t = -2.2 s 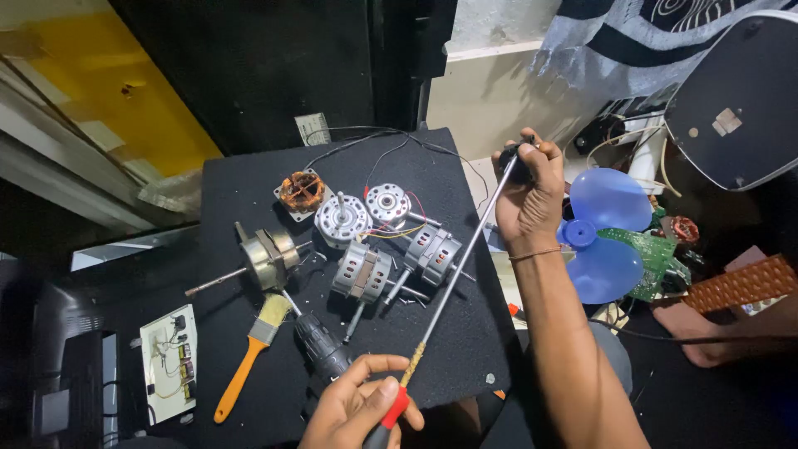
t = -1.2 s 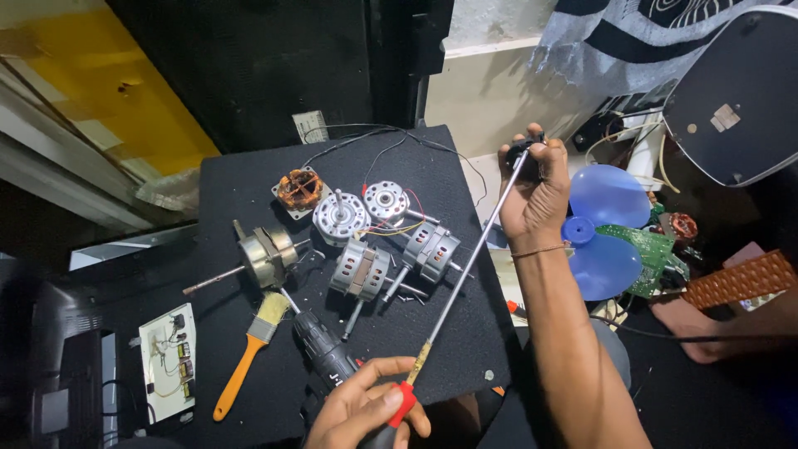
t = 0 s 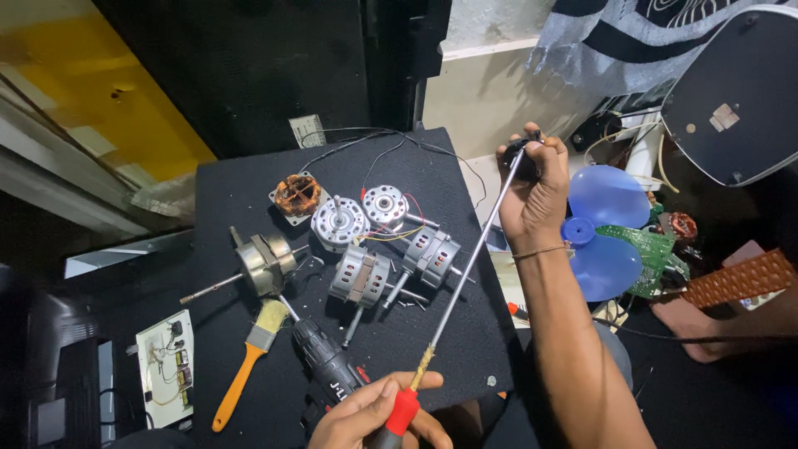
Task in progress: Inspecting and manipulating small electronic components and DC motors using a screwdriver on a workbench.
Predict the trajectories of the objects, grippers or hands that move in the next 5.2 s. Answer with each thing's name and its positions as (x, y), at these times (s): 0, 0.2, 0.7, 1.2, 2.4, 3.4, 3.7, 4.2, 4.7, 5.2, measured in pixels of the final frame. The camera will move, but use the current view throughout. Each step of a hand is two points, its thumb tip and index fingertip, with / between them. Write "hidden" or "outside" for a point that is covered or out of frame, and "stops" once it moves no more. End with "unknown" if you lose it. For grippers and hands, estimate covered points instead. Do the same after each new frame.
long screwdriver with red and black handle: (446, 316) (443, 316) (433, 314) (429, 309) (437, 309) (434, 319) (430, 319) (420, 319) stops
small black plastic motor gearbox: (522, 156) (519, 156) (517, 156) (523, 155) (527, 156) (521, 158) (518, 160) (507, 162) (506, 167) (502, 167)
left hand: (394, 388)/(440, 378) (393, 383)/(439, 375) (381, 382)/(427, 369) (398, 392)/(388, 388) (393, 392)/(399, 343) (396, 417)/(399, 349) (396, 418)/(398, 369) (370, 417)/(392, 381) (379, 411)/(405, 380) (370, 413)/(397, 378)
right hand: (528, 146)/(547, 145) (525, 146)/(542, 143) (522, 147)/(539, 140) (539, 141)/(547, 142) (537, 146)/(551, 144) (532, 149)/(546, 146) (529, 150)/(541, 148) (515, 154)/(531, 146) (516, 156)/(528, 154) (510, 156)/(522, 153)

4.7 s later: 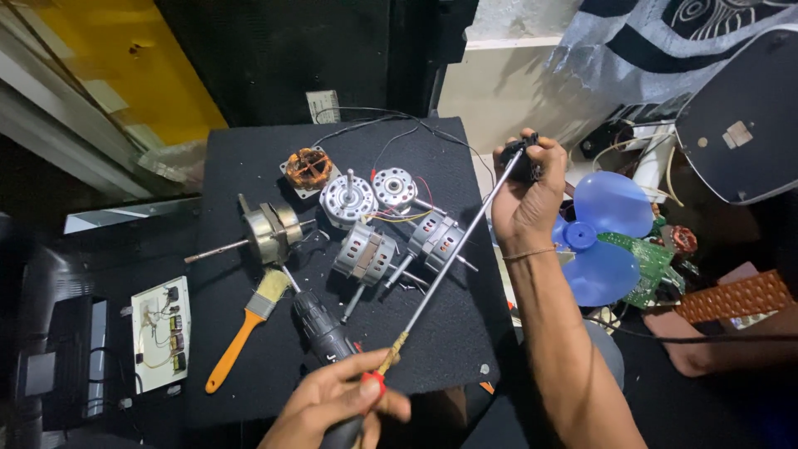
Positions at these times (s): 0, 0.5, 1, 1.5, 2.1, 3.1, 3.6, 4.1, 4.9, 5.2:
small black plastic motor gearbox: (520, 158) (516, 158) (522, 157) (534, 157) (526, 155) (527, 156) (524, 152) (536, 153) (535, 150) (530, 150)
left hand: (374, 385)/(400, 360) (364, 387)/(391, 358) (375, 394)/(371, 339) (347, 381)/(378, 345) (353, 382)/(385, 368) (356, 379)/(362, 327) (345, 366)/(386, 370) (341, 404)/(371, 351) (332, 394)/(362, 347) (348, 387)/(391, 380)
right hand: (532, 148)/(544, 148) (526, 148)/(538, 146) (532, 149)/(549, 143) (547, 149)/(557, 148) (536, 147)/(548, 142) (538, 147)/(550, 146) (536, 143)/(548, 141) (544, 144)/(560, 140) (547, 140)/(558, 138) (543, 144)/(553, 138)

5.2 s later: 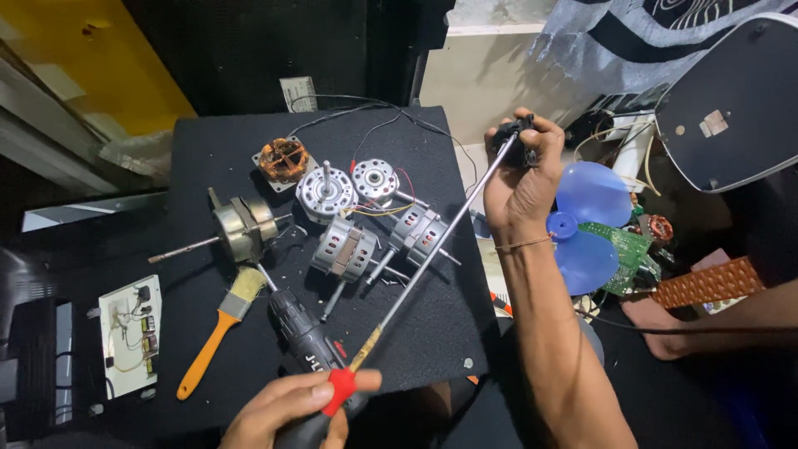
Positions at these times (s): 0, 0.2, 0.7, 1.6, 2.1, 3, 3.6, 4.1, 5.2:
long screwdriver with red and black handle: (400, 302) (397, 296) (394, 298) (394, 297) (407, 292) (409, 291) (415, 295) (416, 302) (415, 302)
small black plastic motor gearbox: (514, 141) (511, 141) (512, 142) (514, 144) (518, 145) (530, 147) (529, 150) stops
left hand: (330, 389)/(375, 379) (353, 379)/(345, 340) (322, 389)/(354, 351) (332, 393)/(355, 361) (327, 393)/(358, 341) (332, 404)/(352, 338) (344, 368)/(385, 369) (342, 386)/(384, 378) (333, 401)/(368, 358)
right hand: (527, 135)/(537, 128) (520, 132)/(536, 125) (526, 132)/(534, 128) (527, 133)/(538, 131) (534, 130)/(540, 134) (544, 135)/(555, 133) (544, 126)/(547, 130) (537, 129)/(552, 138) (539, 132)/(554, 139)

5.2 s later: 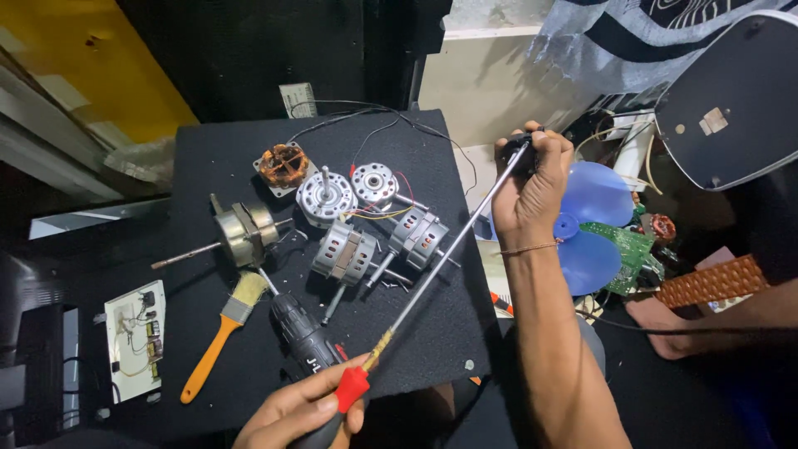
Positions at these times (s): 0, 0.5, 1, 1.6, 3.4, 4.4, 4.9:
long screwdriver with red and black handle: (413, 303) (415, 304) (413, 312) (415, 311) (422, 319) (415, 311) (421, 308)
small black plastic motor gearbox: (521, 153) (520, 154) (517, 149) (519, 148) (540, 152) stops
left hand: (332, 403)/(367, 360) (349, 405)/(368, 354) (348, 402)/(380, 376) (361, 395)/(378, 361) (376, 412)/(388, 372) (363, 402)/(371, 355) (331, 374)/(378, 362)
right hand: (533, 133)/(549, 139) (533, 135)/(543, 141) (531, 133)/(548, 135) (534, 133)/(550, 133) (560, 130)/(562, 136) (556, 137)/(566, 140) (566, 138)/(570, 140)

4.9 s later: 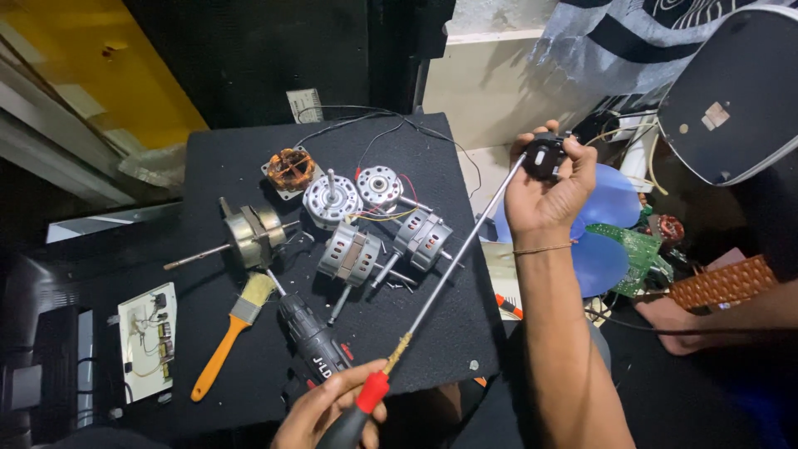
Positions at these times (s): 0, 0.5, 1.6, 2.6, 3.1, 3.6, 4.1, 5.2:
long screwdriver with red and black handle: (424, 311) (418, 304) (411, 299) (408, 300) (411, 301) (410, 304) (413, 300) (415, 292)
small black plastic motor gearbox: (545, 156) (549, 153) (551, 152) (546, 153) (545, 151) (542, 152) (549, 148) (556, 142)
left hand: (335, 376)/(382, 365) (332, 398)/(366, 357) (340, 413)/(349, 356) (329, 393)/(351, 351) (330, 407)/(355, 356) (328, 390)/(356, 362) (323, 401)/(357, 367) (329, 402)/(348, 348)
right hand: (566, 141)/(570, 143) (570, 141)/(576, 140) (574, 139)/(577, 139) (568, 141)/(573, 144) (565, 140)/(572, 144) (561, 140)/(569, 142) (570, 138)/(576, 139) (581, 133)/(586, 132)

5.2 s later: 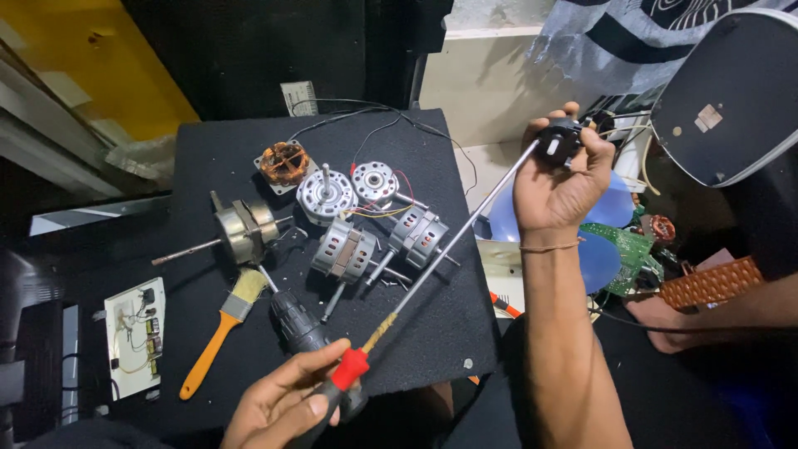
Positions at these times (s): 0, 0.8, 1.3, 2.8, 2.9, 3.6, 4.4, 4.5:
long screwdriver with red and black handle: (414, 289) (412, 295) (408, 297) (416, 301) (417, 301) (418, 298) (439, 316) (438, 316)
left hand: (325, 399)/(344, 345) (334, 398)/(355, 349) (344, 401)/(351, 349) (360, 393)/(362, 344) (362, 395)/(362, 345) (363, 381)/(370, 341) (387, 402)/(393, 358) (385, 403)/(391, 359)
right hand: (584, 132)/(589, 131) (574, 135)/(585, 130) (571, 136)/(583, 132) (571, 140)/(580, 136) (572, 139)/(579, 137) (569, 140)/(579, 138) (584, 127)/(572, 121) (583, 127)/(571, 119)

